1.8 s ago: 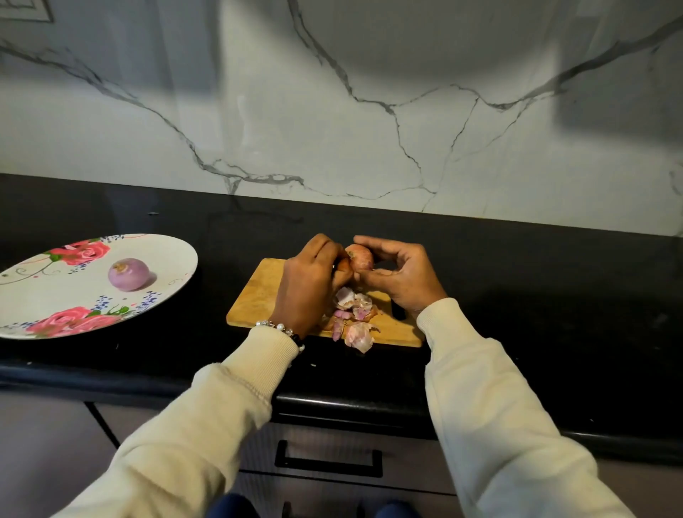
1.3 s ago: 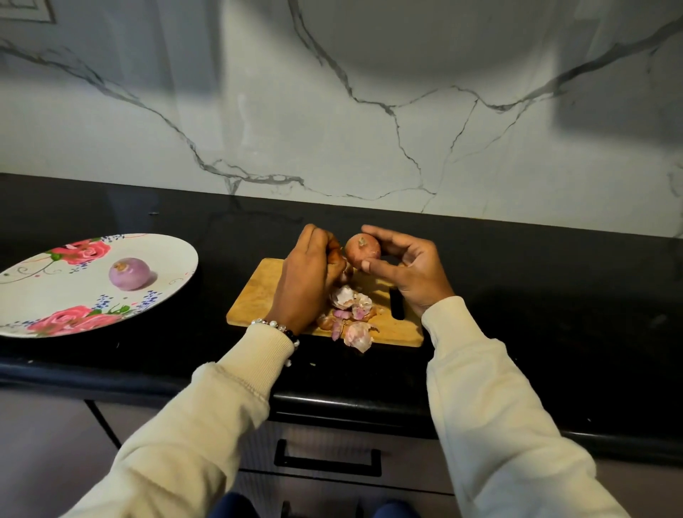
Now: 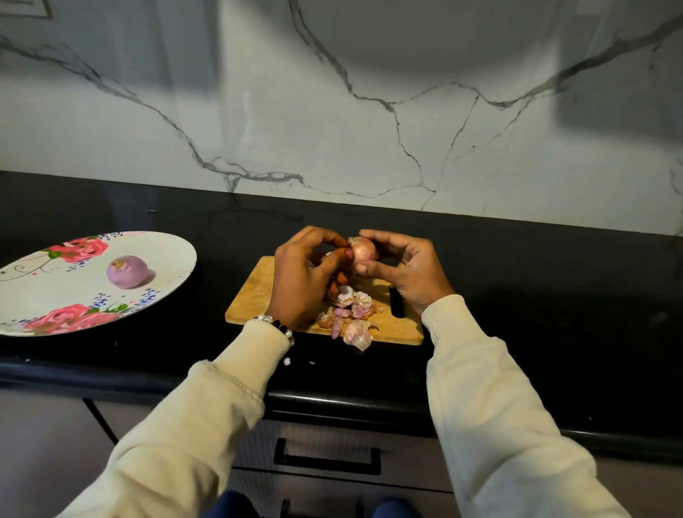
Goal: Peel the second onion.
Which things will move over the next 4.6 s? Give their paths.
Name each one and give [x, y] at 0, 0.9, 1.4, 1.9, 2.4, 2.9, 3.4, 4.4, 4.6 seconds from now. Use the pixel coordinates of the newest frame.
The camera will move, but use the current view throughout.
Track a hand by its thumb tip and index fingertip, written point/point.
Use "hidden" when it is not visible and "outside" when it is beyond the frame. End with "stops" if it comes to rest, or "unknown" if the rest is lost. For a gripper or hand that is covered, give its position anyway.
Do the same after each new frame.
left hand: [346, 249]/[344, 246] [336, 243]/[341, 244] [344, 251]/[345, 249] [324, 231]/[332, 229] [340, 256]/[344, 237] [347, 258]/[347, 250] [336, 244]/[338, 247] [340, 243]/[341, 232] [347, 248]/[347, 240]
right hand: [359, 268]/[362, 235] [361, 260]/[366, 229] [351, 272]/[360, 233] [351, 274]/[357, 237] [354, 267]/[361, 230] [363, 264]/[359, 240] [357, 266]/[355, 237] [368, 257]/[367, 224] [366, 266]/[366, 226]

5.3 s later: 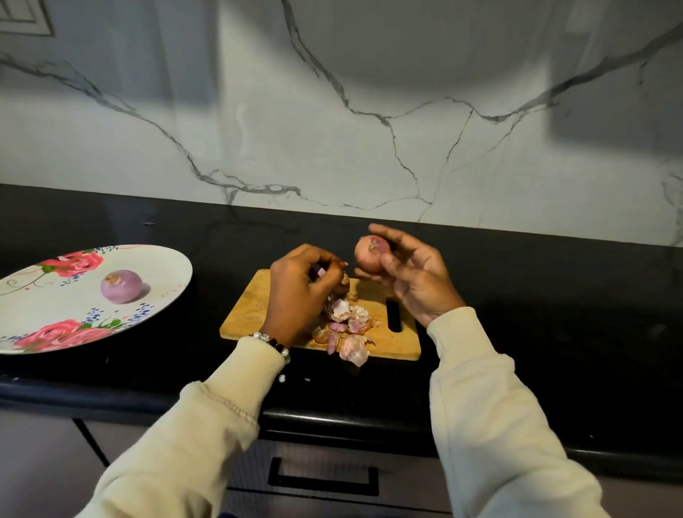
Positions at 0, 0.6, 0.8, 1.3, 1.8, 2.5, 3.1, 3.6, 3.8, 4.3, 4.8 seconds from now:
small red onion: [371, 253] [364, 264] [364, 267] [362, 270] [366, 265] [366, 261] [358, 266] [356, 267] [355, 268] [354, 273] [357, 266]
left hand: [335, 264]/[341, 263] [346, 268]/[350, 255] [344, 270]/[347, 260] [348, 271]/[346, 268] [346, 270]/[340, 271] [331, 267]/[336, 258] [340, 268]/[343, 263] [336, 262]/[337, 251] [350, 268]/[342, 249] [337, 263]/[343, 239] [344, 270]/[344, 248]
right hand: [377, 257]/[370, 232] [363, 271]/[361, 245] [360, 277]/[359, 247] [358, 281]/[358, 251] [363, 270]/[366, 246] [370, 265]/[368, 243] [358, 286]/[357, 248] [355, 288]/[358, 249] [354, 288]/[357, 254] [356, 286]/[351, 251] [352, 289]/[363, 254]

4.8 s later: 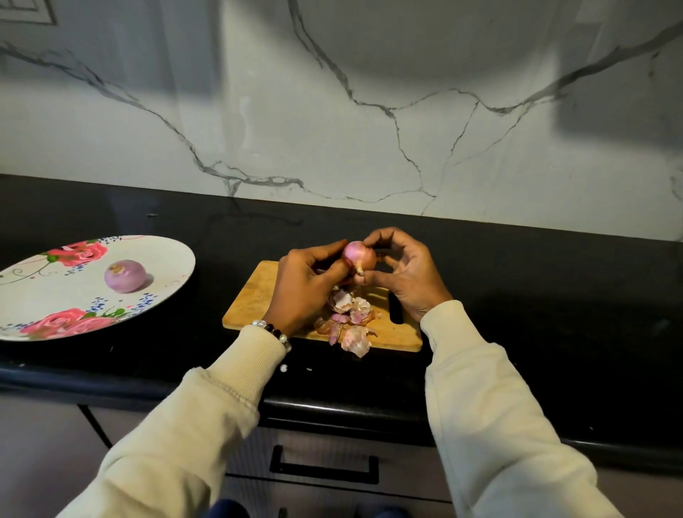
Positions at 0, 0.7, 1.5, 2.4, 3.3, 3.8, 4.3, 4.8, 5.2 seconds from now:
left hand: [347, 261]/[347, 239] [332, 264]/[340, 246] [340, 266]/[338, 263] [344, 258]/[344, 245] [326, 262]/[334, 244] [346, 252]/[342, 237] [334, 257]/[335, 250] [333, 255]/[333, 260] [343, 249]/[341, 250]
right hand: [355, 280]/[366, 245] [354, 281]/[365, 247] [354, 278]/[361, 249] [363, 267]/[366, 241] [362, 266]/[358, 241] [360, 273]/[359, 240] [357, 275]/[359, 241] [359, 271]/[360, 238] [363, 265]/[363, 236]

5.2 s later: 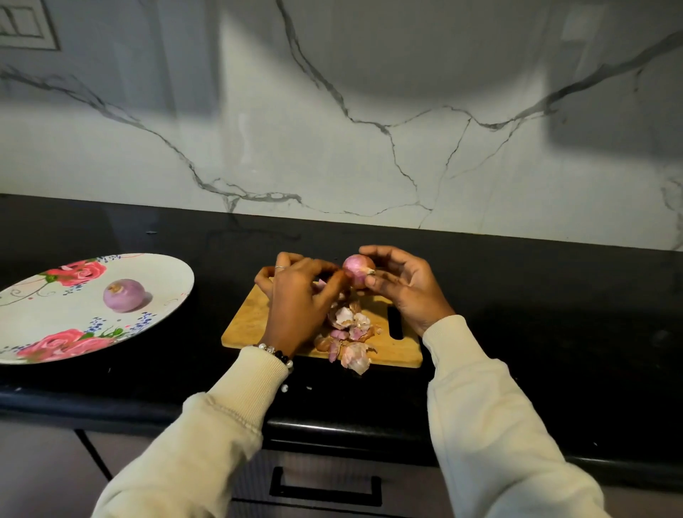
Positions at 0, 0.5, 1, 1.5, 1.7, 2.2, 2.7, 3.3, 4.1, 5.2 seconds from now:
left hand: [341, 265]/[339, 266] [339, 277]/[335, 273] [337, 274]/[334, 275] [315, 257]/[316, 265] [326, 263]/[321, 266] [347, 274]/[343, 256] [341, 278]/[346, 262] [347, 281]/[346, 275] [341, 274]/[338, 269] [341, 293]/[345, 278]
right hand: [361, 281]/[361, 252] [355, 289]/[356, 256] [359, 281]/[357, 252] [369, 276]/[361, 252] [368, 276]/[361, 252] [360, 283]/[352, 258] [362, 279]/[356, 257] [359, 282]/[354, 258] [369, 272]/[361, 258] [362, 280]/[351, 267]

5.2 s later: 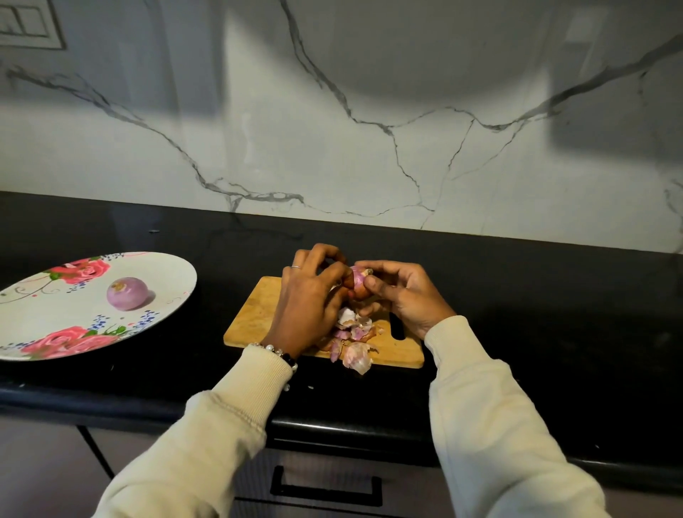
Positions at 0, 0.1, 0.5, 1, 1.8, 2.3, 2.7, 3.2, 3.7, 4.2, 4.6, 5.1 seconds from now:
small red onion: [360, 282] [359, 281] [364, 275] [360, 283] [370, 272] [363, 280] [361, 285] [362, 287] [363, 284] [374, 272] [365, 283] [365, 285]
left hand: [343, 293]/[347, 278] [341, 291]/[345, 277] [342, 279]/[344, 265] [346, 287]/[348, 281] [336, 286]/[335, 276] [348, 282]/[352, 265] [350, 284]/[353, 277] [348, 286]/[347, 281] [349, 282]/[345, 280] [334, 282]/[340, 272] [349, 286]/[353, 274] [347, 287]/[349, 277]
right hand: [364, 280]/[353, 267] [366, 276]/[354, 267] [372, 271]/[359, 265] [366, 279]/[353, 271] [379, 267]/[367, 264] [371, 269]/[357, 266] [367, 279]/[351, 269] [365, 282]/[352, 270] [369, 276]/[355, 270] [383, 264]/[370, 261] [371, 275]/[357, 270] [371, 276]/[356, 272]

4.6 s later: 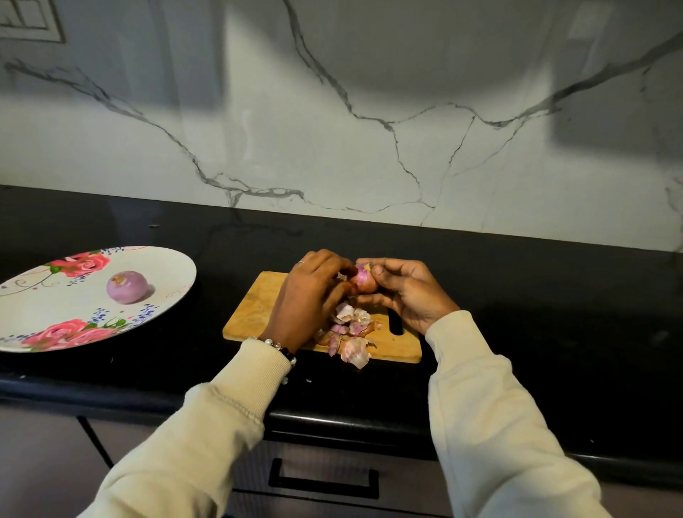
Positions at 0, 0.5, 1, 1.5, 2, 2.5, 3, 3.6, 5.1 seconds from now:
small red onion: [364, 279] [364, 280] [373, 265] [367, 269] [366, 272] [362, 276] [362, 278] [361, 278] [363, 266]
left hand: [347, 281]/[352, 270] [346, 282]/[348, 273] [343, 288]/[340, 274] [342, 269]/[347, 263] [347, 272]/[350, 266] [353, 278]/[349, 269] [350, 282]/[349, 277] [348, 276]/[346, 267] [348, 270]/[348, 276]
right hand: [370, 270]/[356, 265] [370, 272]/[355, 267] [384, 259]/[369, 256] [375, 265]/[364, 254] [372, 267]/[362, 256] [365, 276]/[358, 261] [361, 280]/[356, 265] [357, 284]/[354, 264] [372, 264]/[364, 254]

